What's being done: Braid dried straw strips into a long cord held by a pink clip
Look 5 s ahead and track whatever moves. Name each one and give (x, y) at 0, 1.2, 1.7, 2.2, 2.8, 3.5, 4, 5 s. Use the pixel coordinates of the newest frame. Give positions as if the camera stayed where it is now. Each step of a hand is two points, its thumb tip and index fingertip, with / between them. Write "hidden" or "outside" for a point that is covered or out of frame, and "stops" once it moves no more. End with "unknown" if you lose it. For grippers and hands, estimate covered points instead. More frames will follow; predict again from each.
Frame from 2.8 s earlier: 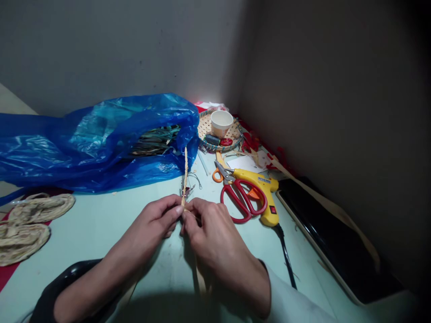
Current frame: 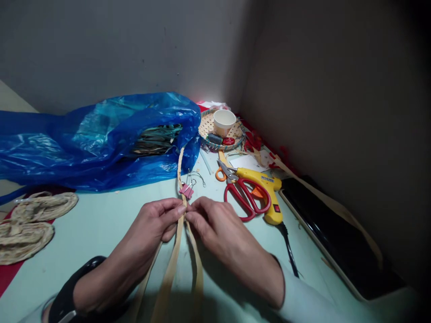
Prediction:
braided straw cord: (184, 203) (187, 206) (189, 208) (187, 209) stops
left hand: (192, 207)/(190, 214) (192, 213)/(184, 217) (192, 217)/(184, 226) (193, 216)/(186, 225) (190, 223)/(186, 225) (182, 225)/(184, 239) (185, 263)/(198, 259) (191, 222)/(180, 234)
right hand: (191, 207)/(189, 216) (187, 220)/(195, 230) (200, 221)/(194, 232) (165, 271)/(169, 262) (189, 231)/(190, 242) (190, 224)/(189, 244) (188, 225)/(196, 245) (194, 232)/(193, 248)

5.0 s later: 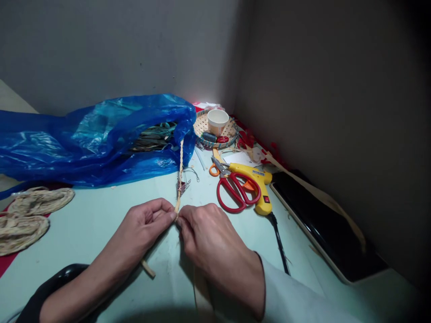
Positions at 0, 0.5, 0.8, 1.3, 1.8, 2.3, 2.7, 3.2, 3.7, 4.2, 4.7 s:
left hand: (183, 211)/(173, 225) (182, 214)/(175, 227) (180, 217)/(174, 227) (179, 220)/(176, 234) (171, 252)/(179, 262) (188, 224)/(189, 219) (188, 223)/(188, 235) (180, 219)/(172, 231) (181, 220)/(176, 227) (178, 222)/(175, 228) (178, 219)/(169, 235)

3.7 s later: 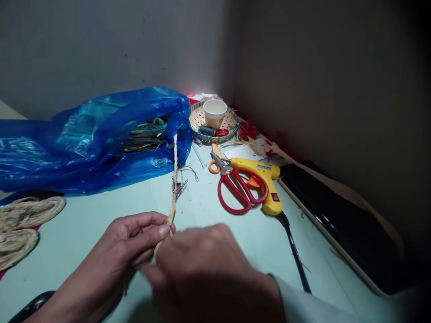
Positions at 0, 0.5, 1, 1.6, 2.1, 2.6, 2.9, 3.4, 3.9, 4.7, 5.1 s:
braided straw cord: (174, 205) (170, 208) (174, 206) (177, 206) (183, 210) (181, 210) (180, 210) (179, 211) (179, 208) (177, 215) (171, 217)
left hand: (178, 228)/(173, 235) (175, 230)/(171, 237) (175, 225)/(166, 244) (185, 222)/(176, 243) (190, 223)/(184, 246) (194, 234)/(189, 230) (191, 237)/(187, 252) (178, 271)/(201, 252) (187, 226)/(188, 225) (183, 232)/(178, 248) unknown

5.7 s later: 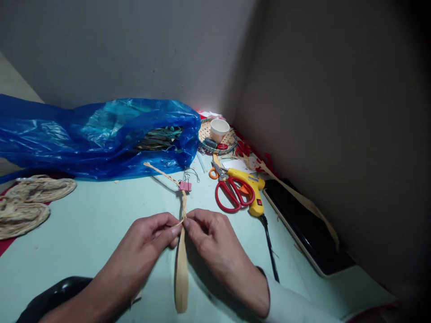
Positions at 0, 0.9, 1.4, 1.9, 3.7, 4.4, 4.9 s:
left hand: (187, 226)/(178, 239) (190, 218)/(191, 225) (192, 225)/(186, 241) (191, 229)/(188, 242) (177, 217)/(176, 234) (199, 212)/(190, 202) (195, 212)/(192, 214)
right hand: (186, 221)/(185, 241) (185, 221)/(178, 243) (193, 246)/(182, 248) (163, 258)/(175, 263) (185, 226)/(188, 233) (189, 228)/(188, 236) (187, 227)/(186, 237)

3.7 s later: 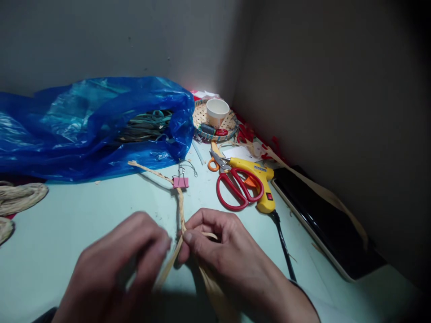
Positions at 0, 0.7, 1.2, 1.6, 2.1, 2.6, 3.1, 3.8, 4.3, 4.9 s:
left hand: (170, 226)/(170, 245) (197, 217)/(186, 203) (193, 218)/(189, 217) (190, 238)/(179, 254) (185, 242)/(177, 261) (181, 242)/(173, 259) (182, 247)/(170, 267) (181, 244)/(170, 276) unknown
right hand: (181, 238)/(184, 247) (186, 235)/(186, 247) (184, 235)/(183, 249) (195, 250)/(193, 265) (182, 295)/(175, 294) (184, 220)/(182, 239) (178, 226)/(181, 235) (177, 250)/(176, 255) (183, 245)/(183, 256) (177, 246)/(180, 258)

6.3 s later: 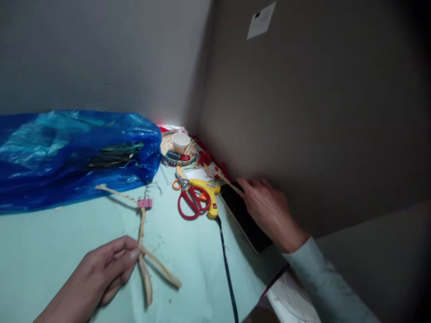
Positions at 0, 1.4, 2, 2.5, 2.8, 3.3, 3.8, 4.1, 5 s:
long flat straw strip: (241, 193) (196, 267) (208, 309) (160, 257) (167, 265) (161, 269) (160, 310) (168, 308) hidden
right hand: (250, 194)/(239, 189) (206, 252)/(191, 267) (168, 253)/(177, 260) (161, 264)/(152, 262) (170, 277)/(151, 248) (156, 292)/(141, 254) (152, 265)/(150, 266) (157, 258)/(154, 268) (130, 269)/(134, 268)

